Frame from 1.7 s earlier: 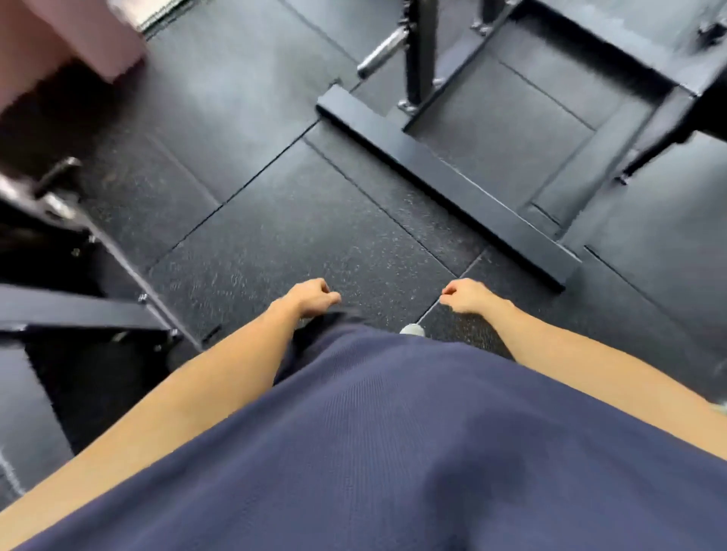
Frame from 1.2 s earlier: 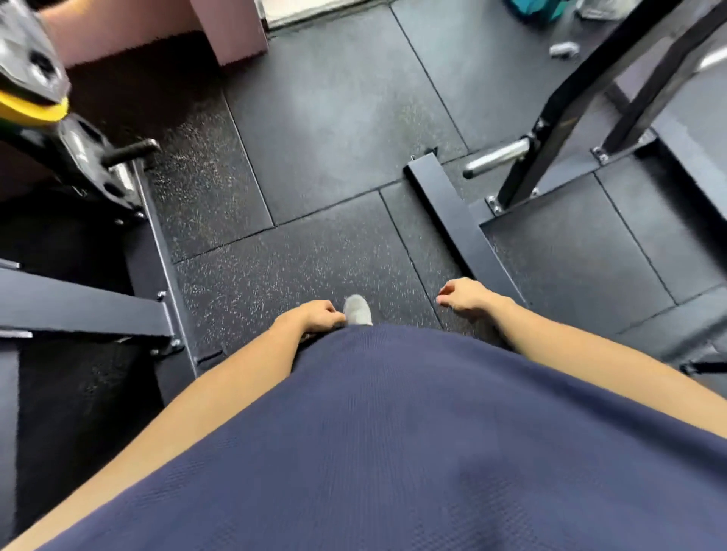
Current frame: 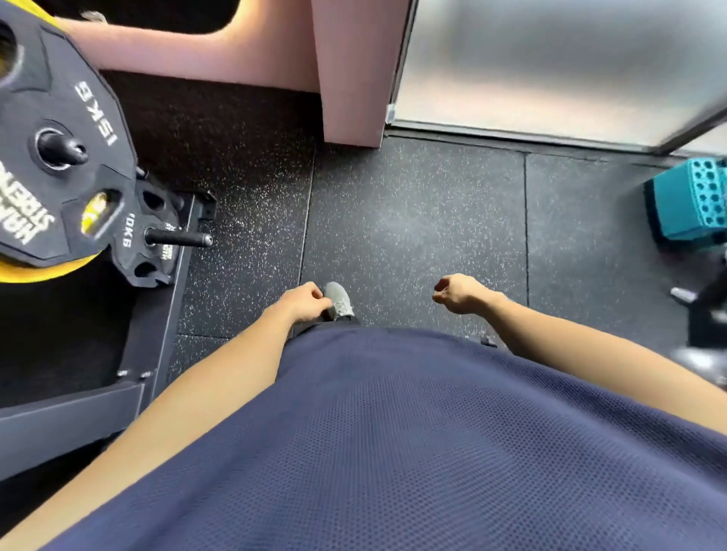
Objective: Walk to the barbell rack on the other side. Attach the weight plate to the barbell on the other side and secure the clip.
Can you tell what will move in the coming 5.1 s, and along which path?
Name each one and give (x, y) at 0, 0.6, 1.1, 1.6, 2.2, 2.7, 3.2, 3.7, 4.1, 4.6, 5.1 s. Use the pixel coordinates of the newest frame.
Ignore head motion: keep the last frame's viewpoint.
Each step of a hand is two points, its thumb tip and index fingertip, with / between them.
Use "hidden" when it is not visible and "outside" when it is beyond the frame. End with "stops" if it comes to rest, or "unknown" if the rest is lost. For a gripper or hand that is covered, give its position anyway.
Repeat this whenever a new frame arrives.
left hand: (329, 296)/(320, 295) (280, 227)/(269, 240) (272, 207)/(260, 221) outside unknown
right hand: (432, 288)/(437, 287) (342, 161)/(339, 157) (309, 134)/(301, 132) outside unknown

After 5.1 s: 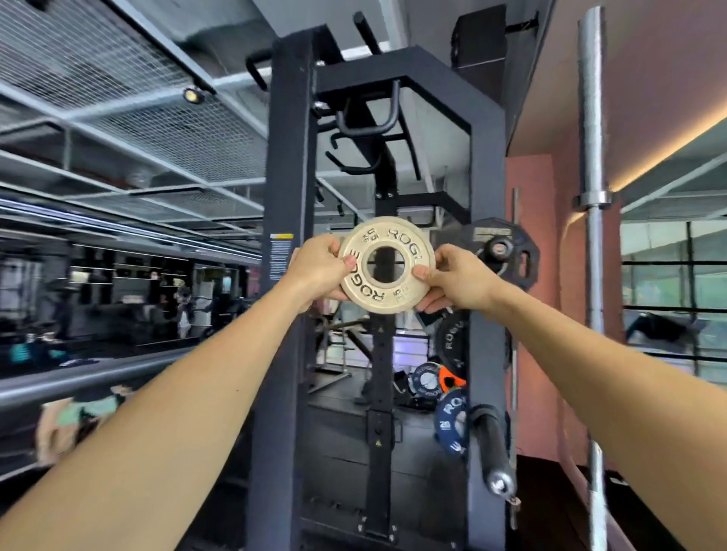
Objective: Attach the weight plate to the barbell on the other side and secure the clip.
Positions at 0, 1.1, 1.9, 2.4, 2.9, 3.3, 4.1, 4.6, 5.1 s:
small cream Rogue weight plate: (386, 265) (31, 279) (54, 279) outside outside (4, 397) (167, 362) (200, 354) (208, 352)
left hand: (351, 260)/(344, 265) outside (34, 274)/(36, 275) outside outside (5, 388)/outside (153, 358)/(159, 351) (188, 353)/(190, 348) (200, 350)/(202, 346)
right hand: (416, 268)/(429, 267) (63, 280)/(79, 284) (69, 278)/(97, 287) outside/(15, 343) outside/(4, 410) (27, 402)/(45, 404) (182, 365)/(192, 367) (212, 358)/(222, 360) (219, 355)/(225, 359)

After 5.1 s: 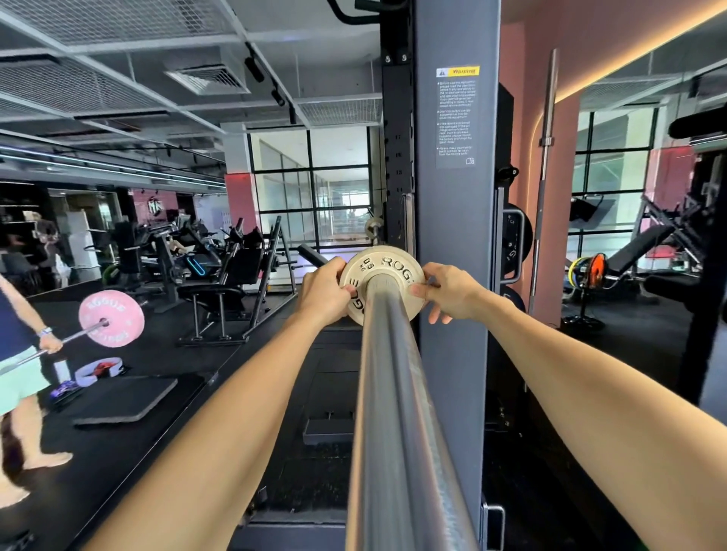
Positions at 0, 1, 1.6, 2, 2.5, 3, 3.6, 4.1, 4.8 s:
black barbell collar clip: (259, 498) (259, 498) (259, 498) (259, 498) (246, 503) (249, 508) (216, 481) (155, 476) (83, 518)
left hand: (352, 287)/(352, 279) (193, 397)/(177, 374) (49, 446)/(55, 420) (150, 437)/(148, 423) (221, 510)/(222, 500) (230, 516)/(231, 510) (175, 487)/(181, 490) (44, 487)/(84, 501) outside
right hand: (411, 288)/(421, 293) (273, 415)/(294, 374) (122, 458)/(167, 409) (199, 452)/(222, 425) (249, 500)/(257, 488) (259, 493)/(264, 496) (220, 469)/(225, 474) (125, 486)/(141, 499) outside

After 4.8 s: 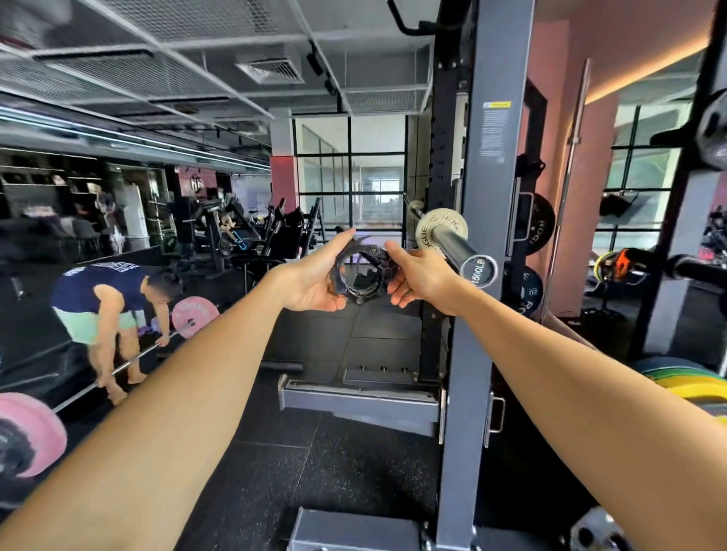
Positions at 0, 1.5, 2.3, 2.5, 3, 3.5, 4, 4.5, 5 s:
black barbell collar clip: (363, 272) (466, 254) (448, 239) (447, 238) (443, 234) stops
left hand: (360, 233)/(358, 283) (466, 230)/(467, 258) (449, 220)/(452, 242) (446, 218)/(451, 240) (444, 215)/(437, 235) (444, 216)/(446, 235) (440, 203)/(449, 227) (442, 209)/(447, 231) (438, 212)/(436, 227)
right hand: (387, 242)/(389, 273) (491, 239)/(490, 254) (465, 226)/(465, 239) (462, 224)/(461, 234) (457, 220)/(458, 234) (449, 212)/(444, 205) (451, 218)/(442, 211) (444, 218)/(454, 232) (457, 227)/(455, 237)

